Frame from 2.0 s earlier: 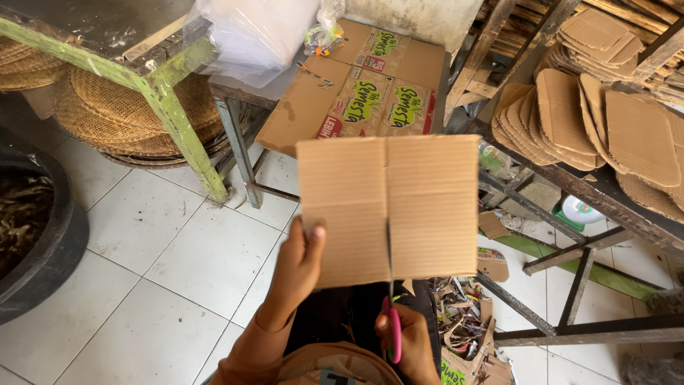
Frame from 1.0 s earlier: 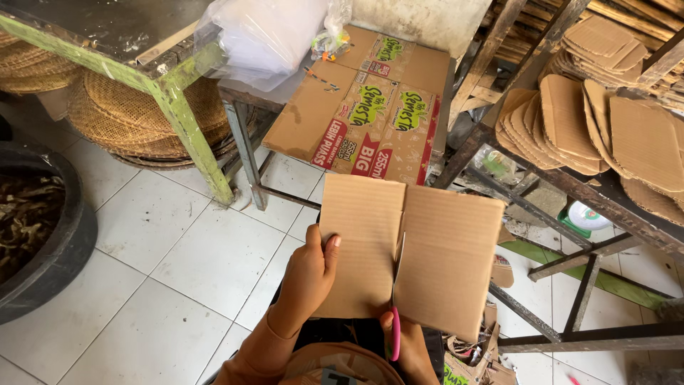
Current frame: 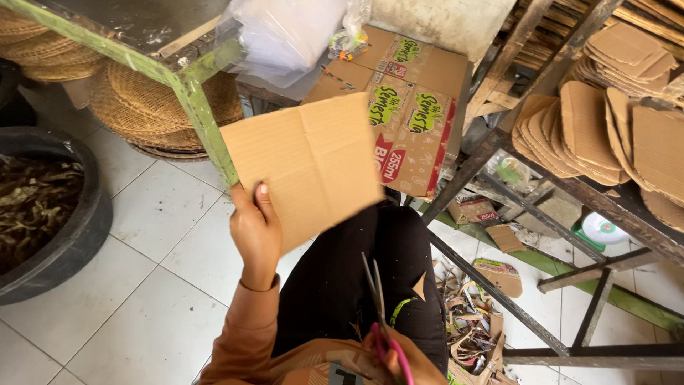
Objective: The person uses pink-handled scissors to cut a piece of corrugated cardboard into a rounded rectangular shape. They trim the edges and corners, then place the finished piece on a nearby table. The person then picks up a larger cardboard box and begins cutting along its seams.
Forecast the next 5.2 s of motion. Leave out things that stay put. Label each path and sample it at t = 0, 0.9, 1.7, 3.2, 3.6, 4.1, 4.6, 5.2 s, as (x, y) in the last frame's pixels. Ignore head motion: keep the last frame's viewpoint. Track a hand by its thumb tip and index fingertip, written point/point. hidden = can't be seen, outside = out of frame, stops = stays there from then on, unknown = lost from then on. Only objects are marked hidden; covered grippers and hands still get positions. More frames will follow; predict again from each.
pink-handled scissors: (384, 332) (390, 301) (386, 312) (385, 286) (370, 277) (370, 259) (423, 298) (449, 323)
brown corrugated cardboard piece: (275, 184) (341, 232) (341, 255) (344, 273) (334, 267) (324, 264) (377, 262) (419, 277)
brown corrugated cardboard piece: (344, 158) (416, 246) (407, 266) (413, 276) (402, 281) (423, 307) stops
left hand: (266, 187)/(256, 187) (315, 220)/(311, 221) (320, 217)/(312, 221) (331, 229)/(320, 236) (323, 224)/(312, 226) (310, 221)/(305, 227) (348, 216)/(349, 220) (404, 223)/(401, 231)
right hand: (397, 352)/(367, 344) (403, 315)/(372, 323) (386, 316)/(371, 322) (380, 279)/(378, 302) (366, 267)/(358, 290) (370, 259)/(364, 281) (403, 310)/(410, 293) (436, 321)/(431, 327)

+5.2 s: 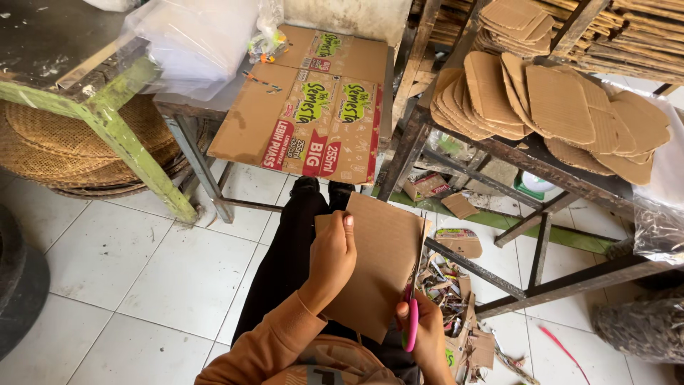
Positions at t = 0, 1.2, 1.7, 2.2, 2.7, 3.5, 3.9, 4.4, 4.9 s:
pink-handled scissors: (413, 302) (460, 290) (473, 273) (389, 292) (396, 296) (416, 290) (435, 292) (441, 290) (441, 283)
brown corrugated cardboard piece: (374, 265) (363, 240) (408, 216) (331, 218) (330, 227) (349, 226) (375, 214) (390, 186) (378, 236)
left hand: (351, 217)/(351, 225) (398, 208)/(386, 205) (396, 293)/(378, 266) (360, 246)/(361, 240) (361, 251)/(364, 248) (368, 265)/(371, 262) (388, 260)/(386, 253) (382, 231)/(387, 205) (366, 236)/(365, 234)
right hand: (399, 303)/(399, 310) (443, 287)/(432, 290) (438, 263)/(448, 261) (374, 309)/(373, 283) (380, 299)/(384, 306) (413, 302)/(399, 306) (431, 295)/(416, 307) (427, 293)/(422, 309) (410, 289)/(410, 284)

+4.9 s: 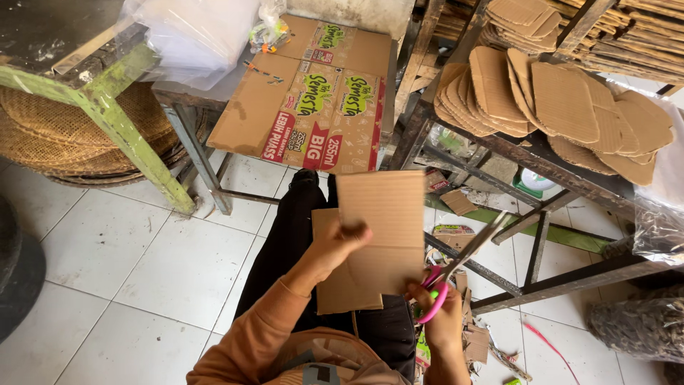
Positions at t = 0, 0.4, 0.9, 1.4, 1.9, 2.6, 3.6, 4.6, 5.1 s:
pink-handled scissors: (445, 281) (407, 291) (413, 291) (449, 282) (474, 266) (394, 287) (407, 293) (427, 292) (418, 296)
brown corrugated cardboard piece: (383, 232) (368, 252) (366, 257) (355, 244) (393, 225) (338, 217) (351, 223) (365, 214) (388, 202)
left hand: (370, 232)/(369, 230) (337, 214)/(338, 218) (350, 216)/(347, 218) (349, 203)/(342, 208) (402, 302)/(383, 291) (370, 245)/(375, 244) (377, 259)/(379, 258) (363, 262)/(365, 249) (364, 237)/(373, 221)
right hand: (413, 286)/(413, 281) (395, 305)/(398, 281) (405, 304)/(396, 297) (437, 294)/(423, 276) (443, 256)/(448, 252) (380, 301)/(373, 286) (396, 298)/(387, 304) (415, 296)/(411, 302) (411, 296)/(404, 320)

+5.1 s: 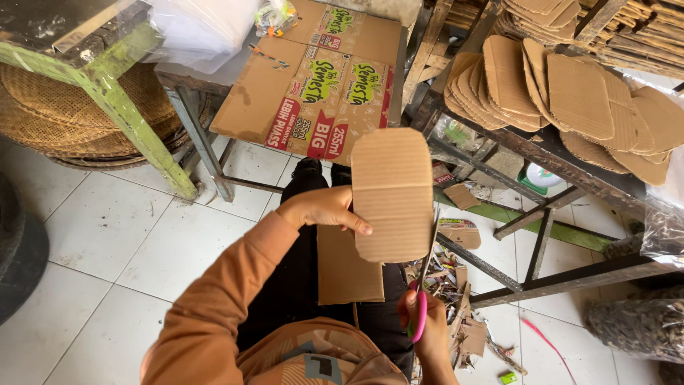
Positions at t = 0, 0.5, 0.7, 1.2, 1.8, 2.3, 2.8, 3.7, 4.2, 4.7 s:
pink-handled scissors: (420, 291) (429, 279) (419, 291) (408, 304) (404, 295) (392, 319) (390, 309) (385, 285) (389, 285) (392, 286)
brown corrugated cardboard piece: (392, 196) (344, 243) (346, 253) (352, 266) (319, 218) (560, 60) (585, 84) (577, 95) stops
brown corrugated cardboard piece: (347, 267) (347, 267) (347, 267) (376, 312) (362, 279) (355, 262) (349, 246) (348, 240) (341, 253) (317, 242)
left hand: (368, 232)/(376, 215) (330, 271)/(327, 254) (311, 207)/(285, 197) (340, 247)/(335, 209) (276, 181)/(276, 182) (495, 32)/(489, 43) outside (313, 216)/(310, 207) (313, 223)/(309, 205) (319, 206)/(322, 180)
right hand: (413, 291)/(405, 315) (426, 280)/(409, 284) (412, 289)/(398, 295) (394, 291)/(398, 288) (382, 303)/(382, 299) (377, 313)/(380, 308) (383, 315)/(389, 312) (371, 292)/(375, 271) (374, 291)/(376, 295) (377, 295)/(380, 292)

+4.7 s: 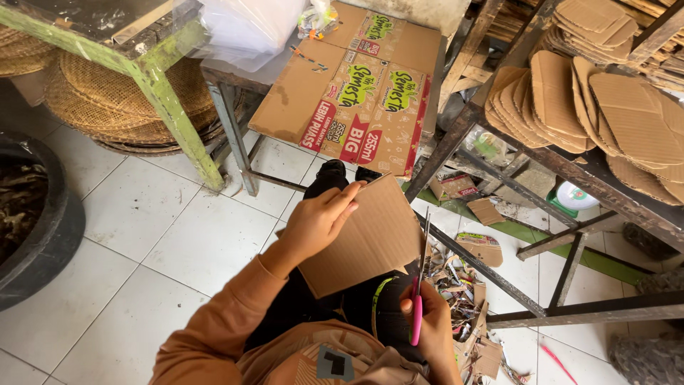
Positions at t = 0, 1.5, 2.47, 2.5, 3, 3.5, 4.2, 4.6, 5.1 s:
pink-handled scissors: (418, 293) (398, 286) (404, 291) (404, 291) (412, 294) (418, 295) (432, 296) (434, 302) (442, 303)
brown corrugated cardboard piece: (359, 240) (345, 212) (344, 220) (344, 221) (356, 226) (361, 222) (374, 217) (384, 210) (400, 222)
left hand: (356, 205)/(362, 180) (370, 241)/(377, 235) (373, 249)/(380, 249) (374, 248)/(381, 250) (376, 262)/(383, 260) (374, 266)/(379, 262) (378, 265)/(382, 251) (371, 257)/(382, 231) (369, 207)/(372, 217)
right hand: (403, 300)/(404, 298) (382, 306)/(381, 281) (387, 295)/(388, 301) (388, 294)/(388, 302) (398, 293)/(395, 303) (411, 301)/(399, 301) (426, 302)/(408, 302) (421, 308)/(416, 306) (426, 306)/(421, 286)

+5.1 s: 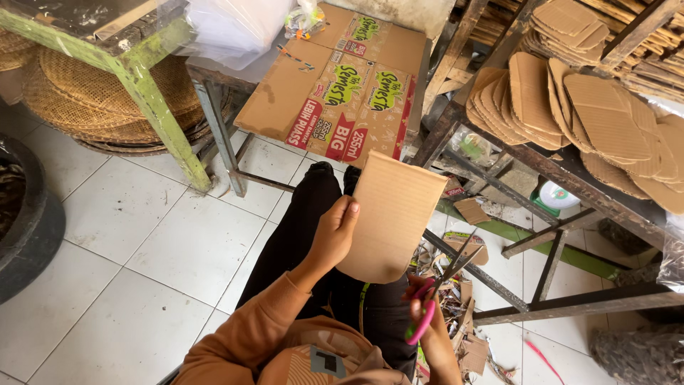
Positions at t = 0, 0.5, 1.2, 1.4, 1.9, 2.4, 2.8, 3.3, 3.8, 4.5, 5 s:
pink-handled scissors: (431, 297) (414, 293) (417, 293) (417, 295) (457, 292) (490, 316) (426, 302) (417, 291) (420, 299) (424, 298) (430, 299)
brown corrugated cardboard piece: (389, 218) (373, 251) (364, 233) (359, 235) (388, 259) (420, 261) (391, 202) (373, 212) (370, 216) (377, 228) (381, 234)
left hand: (359, 203)/(361, 214) (337, 224)/(339, 228) (349, 204)/(345, 200) (355, 202)/(350, 196) (396, 227)/(389, 217) (433, 309)/(431, 295) (397, 238)/(402, 233) (379, 248)/(383, 246) (380, 252)/(385, 248) (384, 265)/(388, 260) (381, 272)/(386, 267)
right hand: (414, 301)/(411, 282) (402, 303)/(398, 294) (405, 296)/(398, 292) (410, 309)/(401, 289) (424, 288)/(425, 280) (462, 300)/(463, 298) (415, 312)/(407, 285) (407, 308)/(397, 286) (403, 304)/(404, 299) (414, 298)/(403, 301) (424, 302)/(409, 302)

